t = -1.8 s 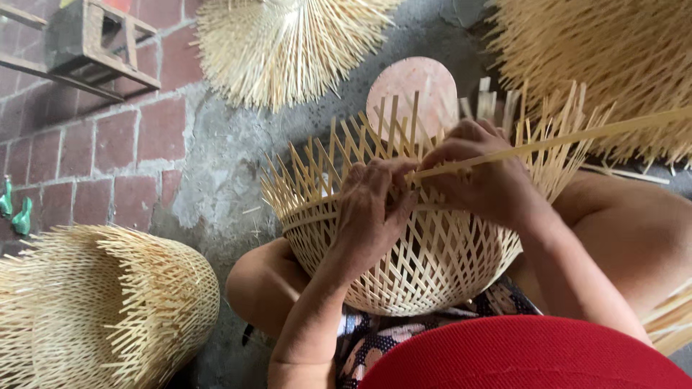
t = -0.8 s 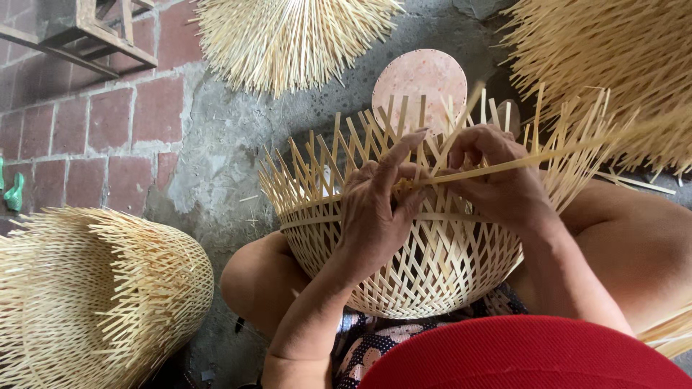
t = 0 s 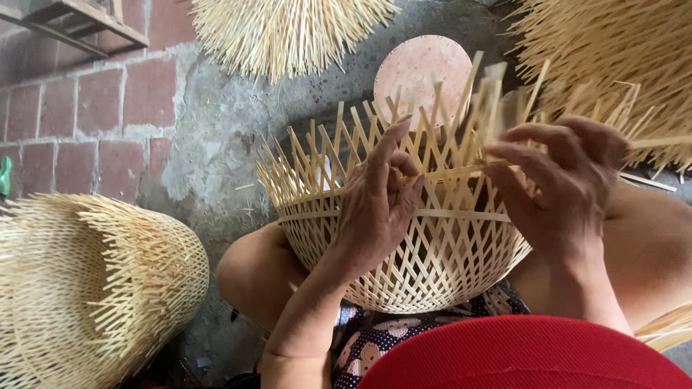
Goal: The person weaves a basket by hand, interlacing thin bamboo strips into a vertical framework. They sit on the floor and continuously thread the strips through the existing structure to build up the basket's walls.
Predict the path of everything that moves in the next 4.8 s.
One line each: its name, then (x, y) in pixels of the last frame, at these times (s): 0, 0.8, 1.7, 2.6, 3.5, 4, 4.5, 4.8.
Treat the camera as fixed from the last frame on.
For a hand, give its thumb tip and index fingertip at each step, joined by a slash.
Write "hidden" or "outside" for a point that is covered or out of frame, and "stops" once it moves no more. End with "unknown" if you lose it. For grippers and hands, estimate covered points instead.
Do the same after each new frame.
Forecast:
partly woven bamboo basket: (411, 221) (416, 219) (420, 225) (420, 221) (428, 219) (424, 222) (428, 220) (436, 214)
long thin bamboo strip: (551, 156) (563, 152) (567, 167) (556, 159) (576, 156) (575, 156) (565, 156) (591, 139)
left hand: (422, 182)/(399, 128) (434, 183)/(427, 167) (437, 190)/(431, 171) (432, 193)/(437, 172) (444, 191)/(441, 171) (442, 190)/(437, 168) (452, 225)/(436, 154) (451, 227)/(439, 155)
right hand: (481, 169)/(493, 160) (471, 182)/(473, 167) (472, 182)/(472, 169) (451, 179)/(462, 171) (475, 174)/(475, 154) (515, 201)/(511, 188) (501, 165)/(509, 162) (548, 176)/(567, 158)

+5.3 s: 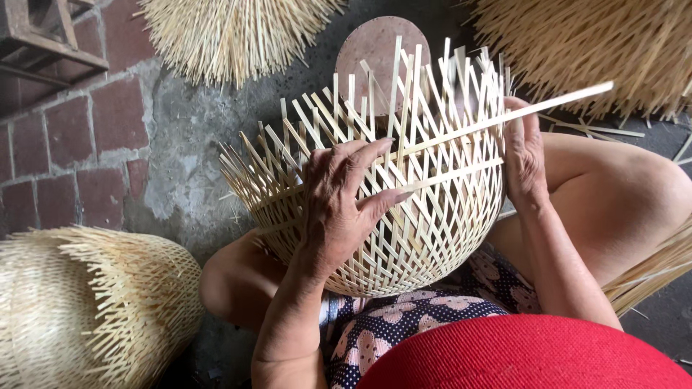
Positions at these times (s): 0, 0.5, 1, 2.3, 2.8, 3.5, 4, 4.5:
partly woven bamboo basket: (387, 194) (385, 193) (385, 196) (411, 168) (392, 203) (379, 205) (391, 205) (383, 216)
long thin bamboo strip: (503, 118) (447, 136) (421, 149) (467, 111) (498, 128) (475, 121) (515, 89) (476, 130)
left hand: (408, 199)/(382, 143) (338, 215)/(301, 174) (322, 207)/(279, 177) (283, 200)/(263, 190) (268, 206)/(272, 193) (286, 177)/(285, 179) (285, 191)/(291, 201) (280, 203)/(248, 188)
right hand: (518, 118)/(504, 101) (520, 128)/(504, 110) (525, 122)/(506, 116) (504, 110)/(494, 105) (525, 118)/(516, 112) (472, 140)/(475, 123) (475, 138)/(478, 123) (490, 137)/(495, 119)

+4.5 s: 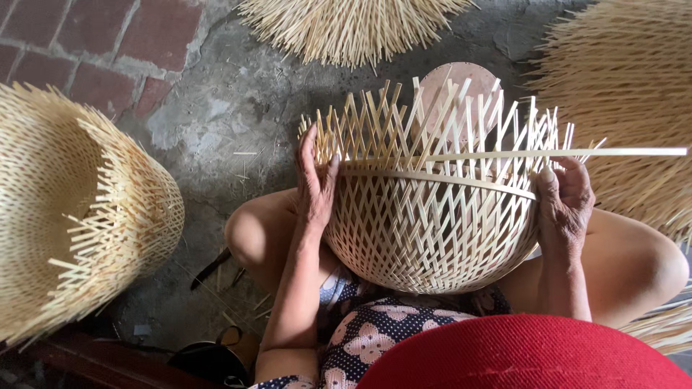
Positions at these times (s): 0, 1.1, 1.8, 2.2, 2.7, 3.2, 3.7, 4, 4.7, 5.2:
partly woven bamboo basket: (430, 203) (445, 197) (441, 199) (444, 200) (444, 203) (444, 203) (439, 202) (428, 204) (431, 214) (441, 209)
long thin bamboo strip: (557, 152) (569, 142) (572, 145) (584, 148) (572, 149) (576, 159) (586, 165) (522, 170) (543, 180) (547, 177)
left hand: (335, 156)/(313, 129) (446, 158)/(441, 144) (457, 162)/(452, 125) (460, 171)/(459, 143) (458, 166)/(459, 136) (464, 167)/(455, 101) (466, 167)/(464, 102) (455, 157)/(459, 97) (459, 193)/(433, 103) (456, 197)/(459, 136)
right hand: (546, 168)/(552, 157) (490, 171)/(501, 147) (482, 170)/(489, 153) (477, 163)/(488, 151) (482, 159)/(484, 142) (460, 152)/(470, 143) (484, 169)/(497, 157) (489, 169)/(492, 166) (495, 173)/(500, 169) (498, 174)/(507, 171)

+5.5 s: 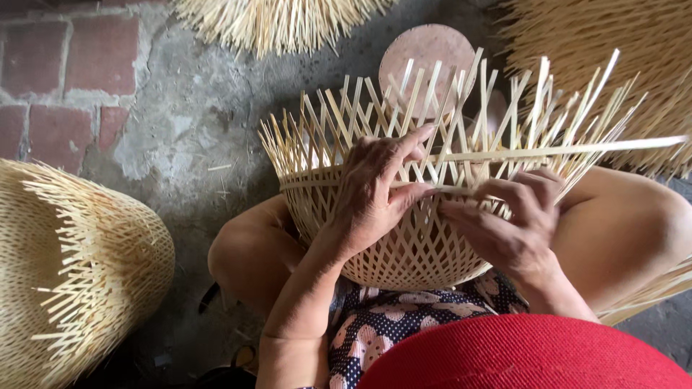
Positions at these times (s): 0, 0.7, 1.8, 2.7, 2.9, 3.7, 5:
partly woven bamboo basket: (419, 197) (419, 197) (431, 197) (436, 202) (436, 201) (441, 200) (430, 202)
long thin bamboo strip: (557, 150) (554, 151) (568, 141) (569, 142) (567, 143) (545, 157) (566, 143)
left hand: (434, 192)/(424, 131) (431, 191)/(421, 133) (443, 199)/(431, 147) (432, 169)/(431, 139) (439, 175)/(436, 144) (446, 170)/(440, 155) (438, 177)/(437, 151)
right hand: (442, 206)/(453, 199) (471, 194)/(480, 193) (498, 170)/(507, 154) (461, 166)/(468, 151) (460, 167)/(467, 149) (462, 165)/(465, 154) (451, 153)/(468, 141)

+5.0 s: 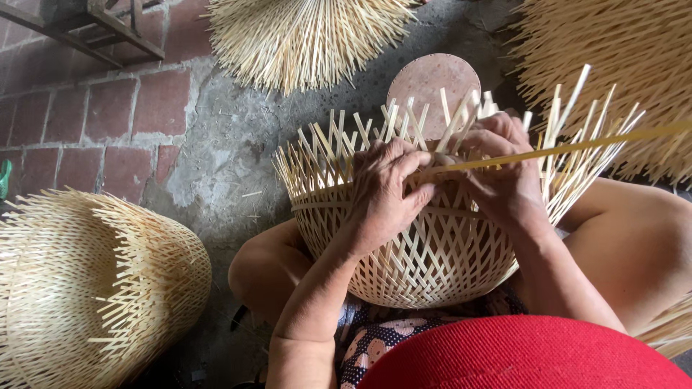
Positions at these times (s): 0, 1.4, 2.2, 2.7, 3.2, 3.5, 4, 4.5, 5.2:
partly woven bamboo basket: (427, 216) (425, 203) (429, 202) (432, 204) (423, 199) (421, 197) (428, 207) (421, 210) (410, 217)
long thin bamboo strip: (557, 150) (520, 153) (526, 146) (541, 147) (530, 140) (528, 138) (535, 148) (534, 145) (531, 152)
left hand: (435, 192)/(429, 168) (427, 218)/(409, 182) (421, 216)/(412, 173) (415, 223)/(405, 177) (435, 260)/(405, 209) (433, 258)/(409, 208) (423, 229)/(390, 189) (431, 209)/(405, 161) (392, 225)/(344, 183)
right hand: (443, 168)/(459, 156) (467, 167)/(463, 151) (462, 186)/(450, 161) (462, 205)/(437, 164) (454, 175)/(448, 160) (453, 177)/(448, 161) (459, 172)/(465, 159) (470, 168)/(480, 165) (482, 167)/(490, 170)

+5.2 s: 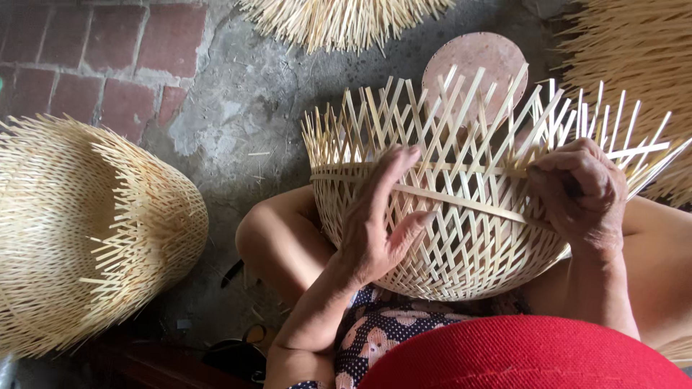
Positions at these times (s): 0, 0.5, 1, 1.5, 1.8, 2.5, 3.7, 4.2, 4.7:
partly woven bamboo basket: (454, 205) (448, 208) (448, 210) (443, 214) (413, 203) (393, 181) (448, 214) stops
long thin bamboo strip: (595, 159) (624, 168) (634, 193) (642, 194) hidden hidden (645, 197) (651, 199) (652, 197)
left hand: (440, 211)/(403, 157) (476, 210)/(481, 174) (473, 206)/(485, 189) (475, 216)/(489, 189) (446, 209)/(458, 181) (420, 202)/(428, 177) (491, 213)/(508, 194) (495, 219)/(508, 199) (494, 216)/(506, 193)
right hand: (533, 166)/(543, 171) (526, 173)/(543, 167) (501, 156)/(499, 146) (494, 161)/(507, 128) (447, 151)/(437, 128) (462, 153)/(457, 142) (467, 156)/(464, 132) (462, 157)/(461, 130) (466, 160)/(469, 136)

